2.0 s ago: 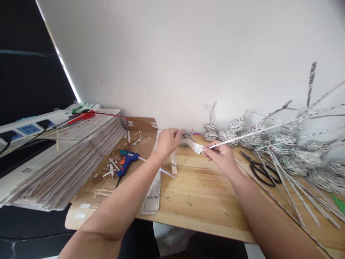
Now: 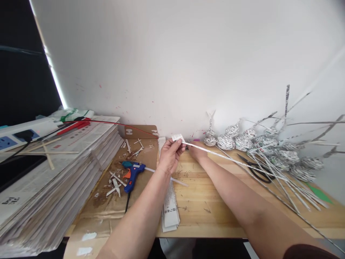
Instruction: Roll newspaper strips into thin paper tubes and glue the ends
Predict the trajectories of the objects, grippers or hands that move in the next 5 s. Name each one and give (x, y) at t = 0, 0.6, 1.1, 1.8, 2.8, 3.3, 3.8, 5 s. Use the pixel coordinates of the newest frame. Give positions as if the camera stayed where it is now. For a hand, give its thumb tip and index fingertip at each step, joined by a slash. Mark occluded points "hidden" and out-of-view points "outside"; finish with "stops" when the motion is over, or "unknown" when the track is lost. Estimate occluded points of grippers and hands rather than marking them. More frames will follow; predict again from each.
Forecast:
newspaper strip rolled into a thin tube: (226, 158) (222, 162) (217, 167) (223, 170) (227, 167) (227, 166) (232, 174) (229, 171)
left hand: (181, 141)/(179, 140) (182, 142)/(179, 143) (185, 145)/(179, 147) (187, 146)/(179, 149) (185, 146)/(182, 147) stops

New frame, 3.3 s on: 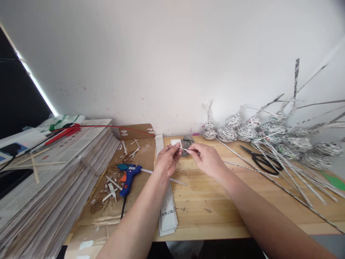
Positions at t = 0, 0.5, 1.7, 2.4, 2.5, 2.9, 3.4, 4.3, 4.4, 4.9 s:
newspaper strip rolled into a thin tube: (226, 163) (232, 170) (229, 167) (234, 176) (232, 171) (230, 169) (233, 174) (239, 180) (234, 173) (235, 174)

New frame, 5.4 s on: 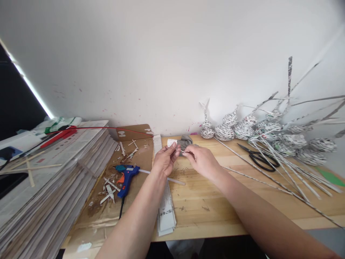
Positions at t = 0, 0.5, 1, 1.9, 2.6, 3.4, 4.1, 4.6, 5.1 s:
newspaper strip rolled into a thin tube: (232, 170) (233, 171) (235, 175) (235, 174) (236, 172) (236, 175) (237, 175) stops
right hand: (185, 154)/(186, 156) (185, 155)/(183, 149) (185, 153)/(186, 158) (184, 154)/(186, 155) (185, 153)/(188, 158) stops

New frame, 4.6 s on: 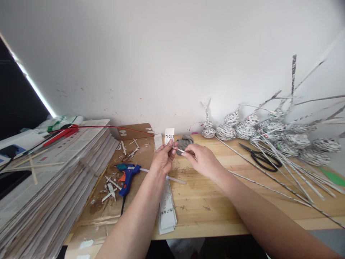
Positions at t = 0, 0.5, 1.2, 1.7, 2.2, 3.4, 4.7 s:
newspaper strip rolled into a thin tube: (239, 176) (241, 176) (241, 176) (242, 177) (244, 178) (200, 250) outside
left hand: (172, 141)/(173, 143) (172, 141)/(172, 143) (172, 142)/(173, 142) (172, 141)/(173, 141) (174, 141)/(176, 141) (114, 218)/(118, 211) (80, 246)/(82, 238)
right hand: (185, 153)/(187, 156) (185, 152)/(189, 156) (185, 151)/(190, 156) (185, 151)/(189, 154) (186, 151)/(188, 157) (134, 221)/(147, 234) (127, 179)/(126, 186)

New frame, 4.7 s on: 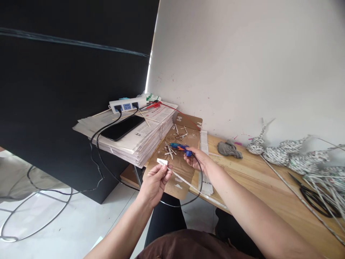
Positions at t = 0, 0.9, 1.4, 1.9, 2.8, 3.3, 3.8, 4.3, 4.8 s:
newspaper strip rolled into a thin tube: (208, 198) (200, 202) (199, 206) (196, 206) (196, 205) (195, 205) stops
blue hot glue gun: (182, 148) (198, 146) (195, 149) (197, 152) (202, 158) (201, 161) (202, 162) (202, 153) (197, 159)
left hand: (166, 167)/(167, 164) (168, 162)/(169, 161) (168, 163)/(169, 162) (167, 164)/(168, 163) (172, 162)/(173, 162) (172, 163)/(173, 162) (172, 164)/(173, 163) (171, 165)/(171, 165) (169, 165)/(170, 163)
right hand: (186, 149)/(185, 153) (199, 152)/(195, 155) (192, 155)/(194, 159) unknown

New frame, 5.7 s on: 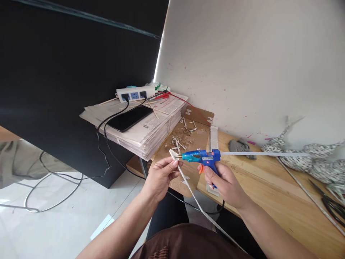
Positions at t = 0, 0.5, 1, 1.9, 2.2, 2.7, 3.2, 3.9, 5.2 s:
newspaper strip rolled into a thin tube: (204, 213) (205, 215) (205, 216) (211, 218) (219, 213) (249, 223) (266, 228) (282, 234) (311, 258)
blue hot glue gun: (207, 158) (206, 148) (193, 143) (194, 137) stops
left hand: (178, 162)/(179, 161) (175, 164)/(175, 162) (172, 164)/(172, 161) (182, 166)/(182, 164) (188, 162)/(188, 160) (205, 168)/(203, 167) (225, 173)/(223, 172) (237, 173)/(234, 172) (245, 176)/(241, 174)
right hand: (207, 168)/(201, 171) (207, 146)/(199, 158) (192, 144)/(190, 148) (192, 140)/(193, 148) (194, 182)/(196, 182) (215, 184)/(214, 191) (236, 189)/(232, 207) (250, 195)/(236, 202) (280, 212)/(272, 231)

